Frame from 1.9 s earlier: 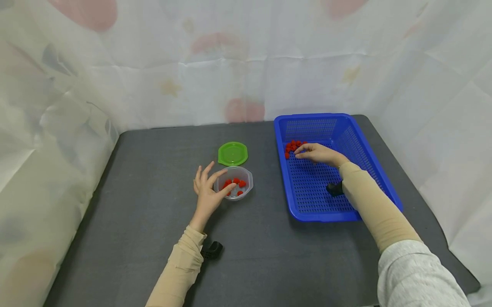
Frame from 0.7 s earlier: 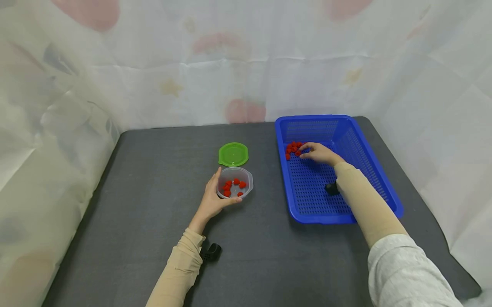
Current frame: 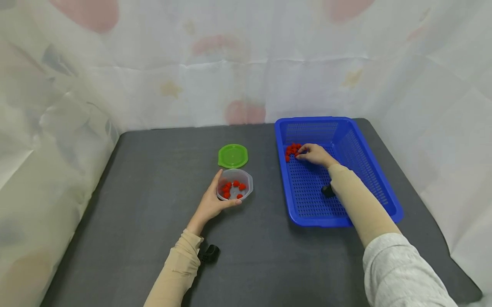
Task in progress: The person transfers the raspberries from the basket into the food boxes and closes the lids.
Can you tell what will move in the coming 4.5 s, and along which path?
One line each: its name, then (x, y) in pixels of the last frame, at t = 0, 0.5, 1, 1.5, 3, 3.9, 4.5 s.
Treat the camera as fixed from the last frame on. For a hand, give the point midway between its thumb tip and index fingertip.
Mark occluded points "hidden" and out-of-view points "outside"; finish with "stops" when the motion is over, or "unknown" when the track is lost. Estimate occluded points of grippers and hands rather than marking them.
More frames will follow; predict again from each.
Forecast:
red raspberry: (297, 156) (296, 158) (297, 160) (298, 162) (266, 140) (229, 157) (228, 171)
right hand: (293, 155) (292, 157) (293, 160) (294, 161) (263, 140) (224, 156) (222, 172)

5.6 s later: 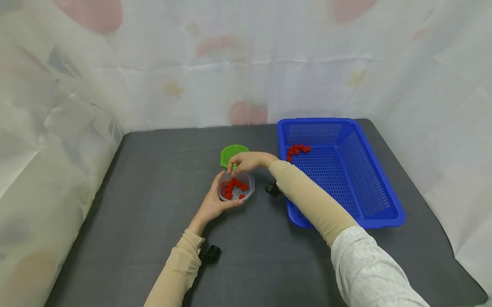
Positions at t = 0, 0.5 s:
right hand: (225, 174) (226, 161)

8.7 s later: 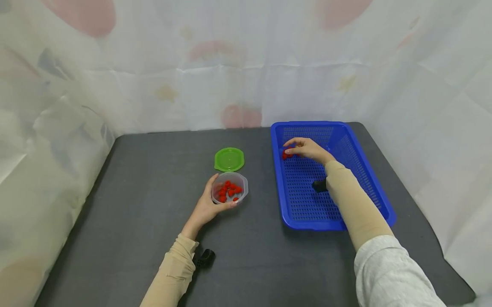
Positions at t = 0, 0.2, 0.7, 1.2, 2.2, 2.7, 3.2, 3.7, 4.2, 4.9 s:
red raspberry: (284, 157) (284, 157) (284, 157) (284, 159) (283, 144) (265, 141) (241, 153) (230, 163) (226, 178) (229, 184)
right hand: (280, 149) (281, 152) (281, 157) (281, 159) (278, 145) (260, 142) (235, 152) (223, 162) (219, 177) (223, 183)

